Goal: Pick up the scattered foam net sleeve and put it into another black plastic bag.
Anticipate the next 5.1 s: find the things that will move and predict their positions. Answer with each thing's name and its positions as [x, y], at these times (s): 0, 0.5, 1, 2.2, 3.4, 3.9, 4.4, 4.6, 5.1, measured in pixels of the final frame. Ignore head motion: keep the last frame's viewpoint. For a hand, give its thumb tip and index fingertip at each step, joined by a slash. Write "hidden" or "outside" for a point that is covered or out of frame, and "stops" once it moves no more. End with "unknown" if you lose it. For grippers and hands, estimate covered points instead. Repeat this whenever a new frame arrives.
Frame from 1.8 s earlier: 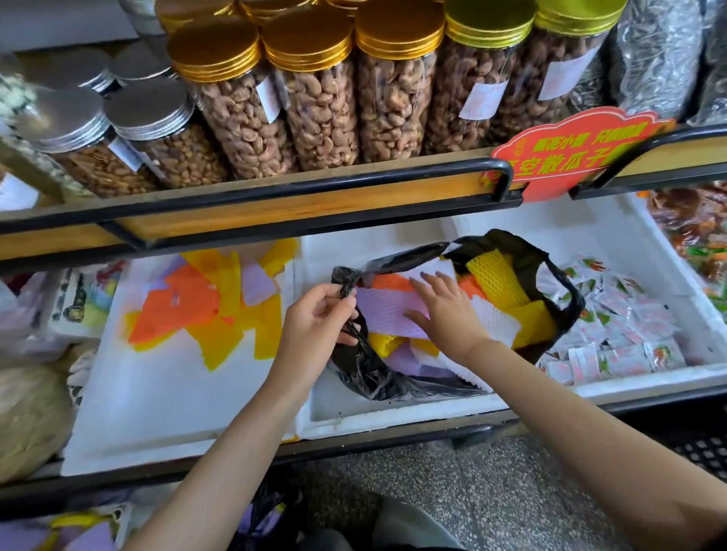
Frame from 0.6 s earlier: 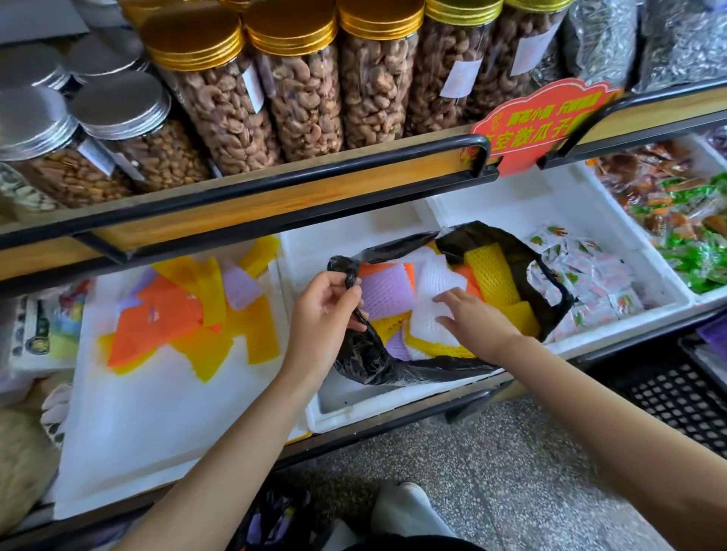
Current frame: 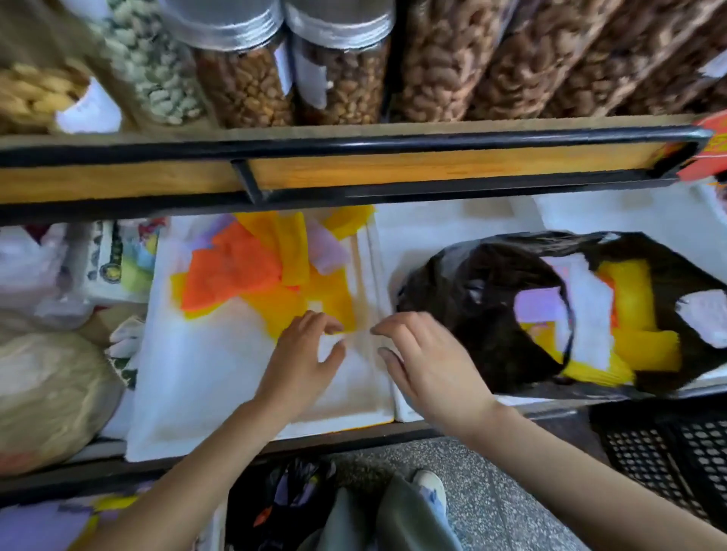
yellow foam net sleeve: [276, 309] [276, 309] [278, 319] [221, 382] [174, 390] [150, 382] [138, 391] [143, 391] [211, 354]
yellow foam net sleeve: [336, 301] [336, 301] [318, 325] [260, 379] [186, 383] [160, 370] [149, 381] [152, 380] [221, 348]
orange foam net sleeve: [252, 259] [252, 259] [252, 259] [252, 259] [219, 340] [183, 381] [173, 390] [180, 388] [242, 365]
orange foam net sleeve: [206, 279] [206, 279] [206, 279] [206, 279] [206, 279] [206, 279] [235, 312] [246, 317] [284, 319]
orange foam net sleeve: hidden [219, 279] [219, 279] [219, 279] [219, 279] [219, 279] [219, 279] [196, 343] [216, 324]
left hand: [341, 338]/[335, 332] [275, 322]/[251, 324] [263, 333]/[261, 326] [227, 384]/[228, 380] [178, 376]/[179, 376] [190, 381]/[182, 380] [181, 390]/[172, 391] [188, 390]/[177, 390] [249, 365]/[230, 365]
right hand: [380, 346]/[375, 329] [325, 331]/[336, 299] [320, 343]/[324, 340] [269, 378]/[268, 361] [233, 345]/[238, 325] [226, 335]/[232, 311] [246, 326]/[238, 291] [255, 328]/[248, 293] [275, 351]/[296, 337]

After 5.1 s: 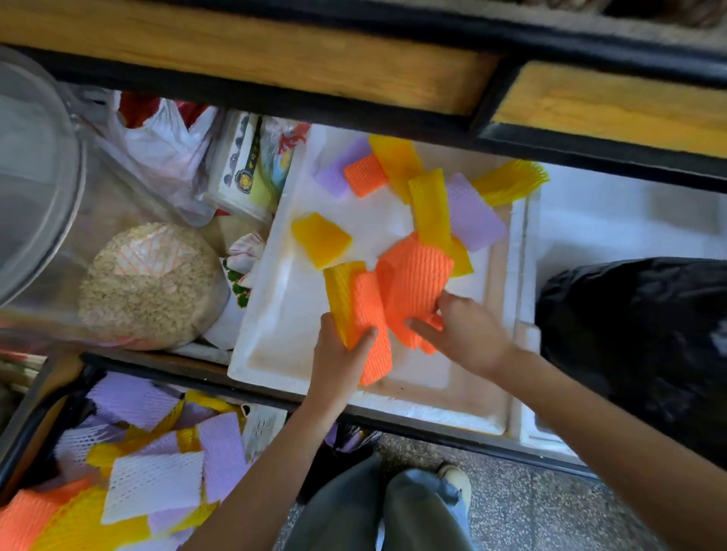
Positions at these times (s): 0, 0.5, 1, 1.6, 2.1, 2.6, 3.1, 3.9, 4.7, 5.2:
black plastic bag: [642, 347] [642, 347] [642, 347] [642, 347] outside outside outside [635, 335] stops
yellow foam net sleeve: [341, 301] [688, 263] outside outside outside outside outside hidden hidden hidden
yellow foam net sleeve: [348, 295] [707, 263] hidden outside outside outside outside hidden hidden hidden
orange foam net sleeve: [370, 324] outside hidden outside outside outside outside hidden hidden hidden
orange foam net sleeve: [418, 284] outside outside outside outside outside outside outside hidden hidden
orange foam net sleeve: [398, 284] outside outside hidden hidden hidden hidden hidden hidden hidden
short yellow foam net sleeve: [321, 240] [321, 240] [321, 240] [321, 240] [321, 240] [321, 240] [321, 240] [321, 240] [321, 240] [347, 255]
long yellow foam net sleeve: [431, 210] [431, 210] [431, 210] [431, 210] [431, 210] [431, 210] [431, 210] [431, 210] [431, 210] [415, 256]
purple foam net sleeve: [473, 214] [473, 214] [473, 214] [473, 214] [473, 214] [473, 214] [473, 214] [473, 214] [473, 214] [437, 243]
left hand: [373, 324]/[351, 317] outside/[707, 281] outside outside outside outside outside [719, 325]/[726, 300] [337, 274]/[325, 232] [345, 250]/[341, 256]
right hand: [406, 318]/[430, 310] outside outside outside outside outside outside outside [429, 243]/[470, 210] [418, 265]/[434, 251]

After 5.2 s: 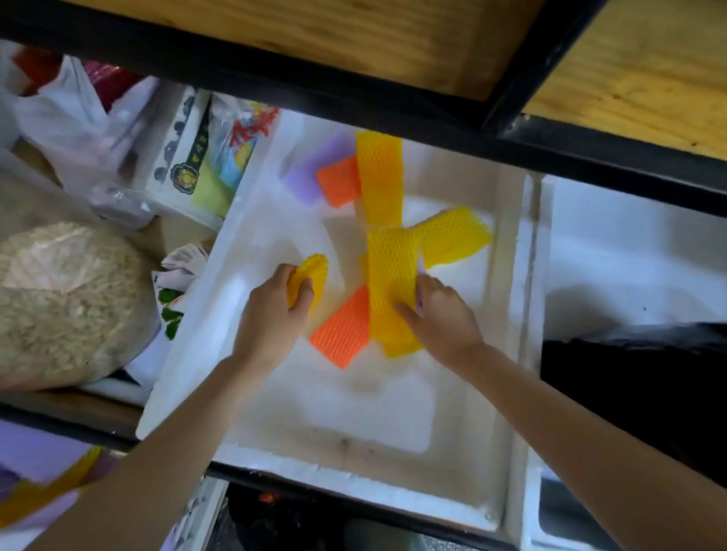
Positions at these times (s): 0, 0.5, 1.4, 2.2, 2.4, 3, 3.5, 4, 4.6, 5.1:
short yellow foam net sleeve: [308, 282] [285, 348] [253, 337] [223, 347] [271, 342] [291, 332] [276, 322] [208, 309] [174, 286] [148, 277]
long yellow foam net sleeve: [393, 286] [333, 322] [293, 329] [261, 296] [314, 282] [329, 284] [292, 268] [240, 242] [199, 216] [171, 202]
purple foam net sleeve: [421, 273] [397, 316] [372, 293] [270, 340] [316, 344] [329, 342] [300, 306] [235, 282] [199, 257] [170, 247]
yellow foam net sleeve: [400, 339] [400, 339] [400, 339] [357, 322] [400, 282] [407, 271] [341, 313] [272, 310] [238, 279] [214, 268]
flared yellow foam net sleeve: [451, 236] [451, 236] [451, 236] [451, 236] [421, 259] [401, 262] [360, 354] [304, 359] [278, 335] [264, 328]
orange foam net sleeve: [344, 328] [344, 328] [344, 328] [344, 328] [344, 328] [344, 328] [300, 405] [247, 395] [219, 368] [196, 357]
yellow foam net sleeve: [381, 178] [381, 178] [381, 178] [381, 178] [381, 178] [381, 178] [381, 178] [381, 178] [345, 236] [346, 352]
orange foam net sleeve: [340, 182] [340, 182] [340, 182] [340, 182] [340, 182] [340, 182] [340, 182] [340, 182] [340, 182] [358, 174]
left hand: [305, 276]/[299, 283] [272, 313]/[291, 322] [284, 327]/[277, 315] [266, 340]/[265, 326] [316, 352]/[308, 330] [328, 338]/[282, 306] [324, 318]/[270, 295] [275, 318]/[214, 279] [245, 282]/[183, 263] [220, 272]/[150, 255]
right hand: [396, 298]/[418, 281] [342, 344]/[342, 349] [379, 295]/[390, 293] [371, 331]/[381, 293] [418, 287]/[420, 253] [400, 284]/[424, 277] [331, 327]/[337, 329] [341, 269]/[332, 256] [343, 282]/[343, 273] [343, 204]/[340, 165]

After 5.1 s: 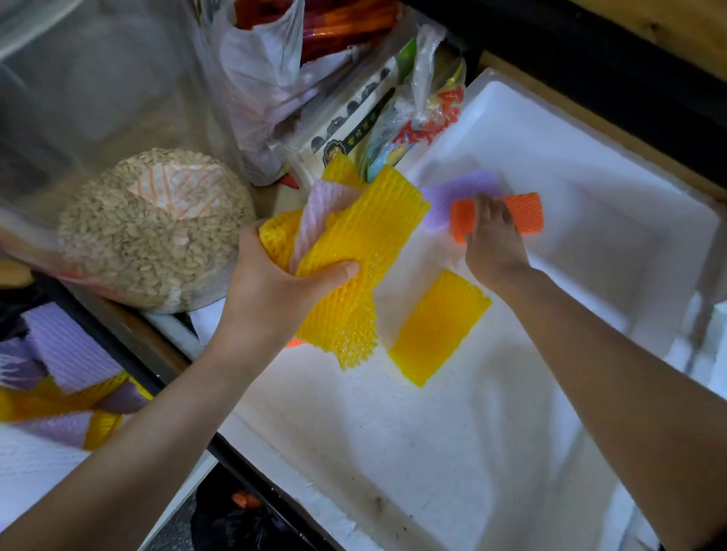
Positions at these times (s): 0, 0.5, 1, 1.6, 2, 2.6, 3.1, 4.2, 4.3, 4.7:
short yellow foam net sleeve: [279, 236] [272, 234] [279, 246] [291, 279] [283, 296] [423, 414] hidden hidden hidden hidden
long yellow foam net sleeve: [341, 172] [332, 169] [344, 187] [365, 228] [371, 238] [552, 347] hidden hidden hidden hidden
purple foam net sleeve: [318, 216] [314, 215] [322, 228] [338, 263] [339, 278] [490, 393] hidden hidden hidden hidden
yellow foam net sleeve: [361, 256] [353, 253] [359, 270] [374, 312] [386, 334] [561, 452] hidden hidden hidden outside
flared yellow foam net sleeve: [353, 335] [345, 331] [344, 350] [341, 397] [337, 443] outside hidden hidden hidden hidden
yellow foam net sleeve: [440, 327] [440, 327] [440, 327] [440, 327] [374, 447] outside hidden hidden hidden hidden
orange foam net sleeve: [496, 216] [439, 308] [439, 308] [411, 345] [390, 371] outside hidden hidden hidden hidden
purple foam net sleeve: [457, 191] [448, 206] [436, 240] [449, 331] [419, 464] hidden hidden hidden hidden hidden
left hand: [355, 262]/[289, 216] [341, 255]/[278, 212] [348, 274]/[284, 226] [369, 324]/[305, 245] [361, 353]/[294, 260] outside/[434, 340] unknown
right hand: [467, 239]/[479, 201] [438, 240]/[437, 192] [438, 242]/[443, 242] [441, 305]/[466, 281] [403, 422]/[417, 363] [620, 536]/[708, 538] unknown

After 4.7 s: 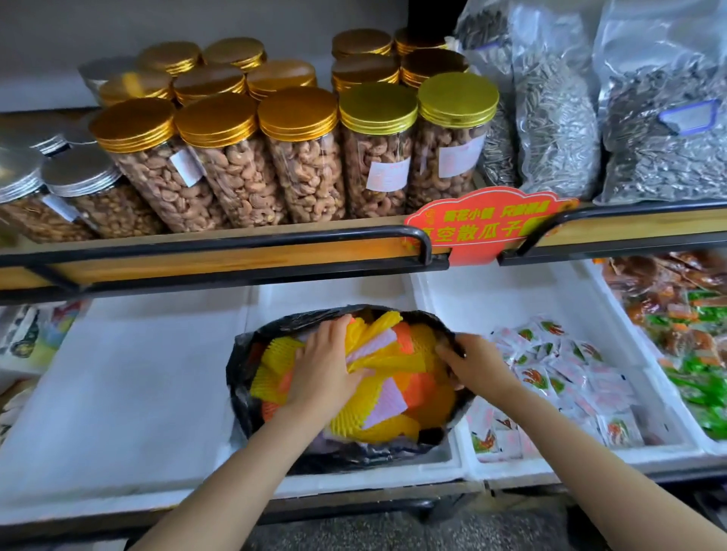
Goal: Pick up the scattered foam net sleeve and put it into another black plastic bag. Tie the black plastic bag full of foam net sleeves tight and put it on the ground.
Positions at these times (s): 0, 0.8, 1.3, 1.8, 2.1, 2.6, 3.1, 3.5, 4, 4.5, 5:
black plastic bag: [350, 389] [343, 381] [342, 373] [319, 397] [275, 447] outside outside outside outside outside outside
purple foam net sleeve: [375, 344] [378, 301] [343, 298] hidden hidden hidden hidden hidden hidden hidden hidden
yellow foam net sleeve: [392, 358] [371, 343] [332, 339] hidden hidden hidden hidden hidden hidden hidden hidden
left hand: [377, 362]/[352, 309] [363, 326]/[362, 291] [225, 351]/[226, 349] [223, 299]/[240, 324] [78, 399]/[104, 434] outside outside outside outside outside outside
right hand: [438, 345]/[449, 364] [384, 321]/[388, 305] [354, 331]/[359, 315] [260, 298]/[271, 319] [154, 417]/[184, 426] outside outside outside outside outside outside

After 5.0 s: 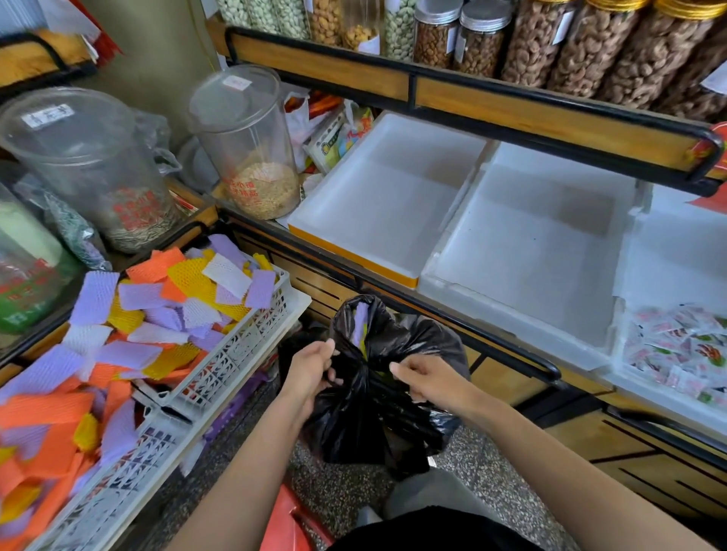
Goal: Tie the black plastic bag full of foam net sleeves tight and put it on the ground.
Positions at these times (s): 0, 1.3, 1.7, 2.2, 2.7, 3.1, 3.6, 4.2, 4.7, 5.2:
black plastic bag: [381, 386] [387, 394] [349, 426] [365, 412] [363, 380] [336, 386] [353, 402] [359, 396] [413, 399] [381, 395]
left hand: [332, 340]/[339, 355] [394, 349]/[402, 352] [359, 365]/[375, 365] [345, 368]/[350, 397] [349, 341]/[363, 353] [344, 343]/[356, 363] [324, 369]/[327, 367] [370, 366]/[370, 374] [344, 388]/[345, 375] [330, 365]/[329, 349]
right hand: [390, 358]/[403, 382] [389, 365]/[378, 359] [358, 385]/[353, 377] [367, 380]/[353, 380] [373, 367]/[363, 342] [347, 356]/[343, 358] [350, 385]/[367, 394] [356, 401]/[360, 375] [399, 388]/[398, 385] [398, 392]/[398, 385]

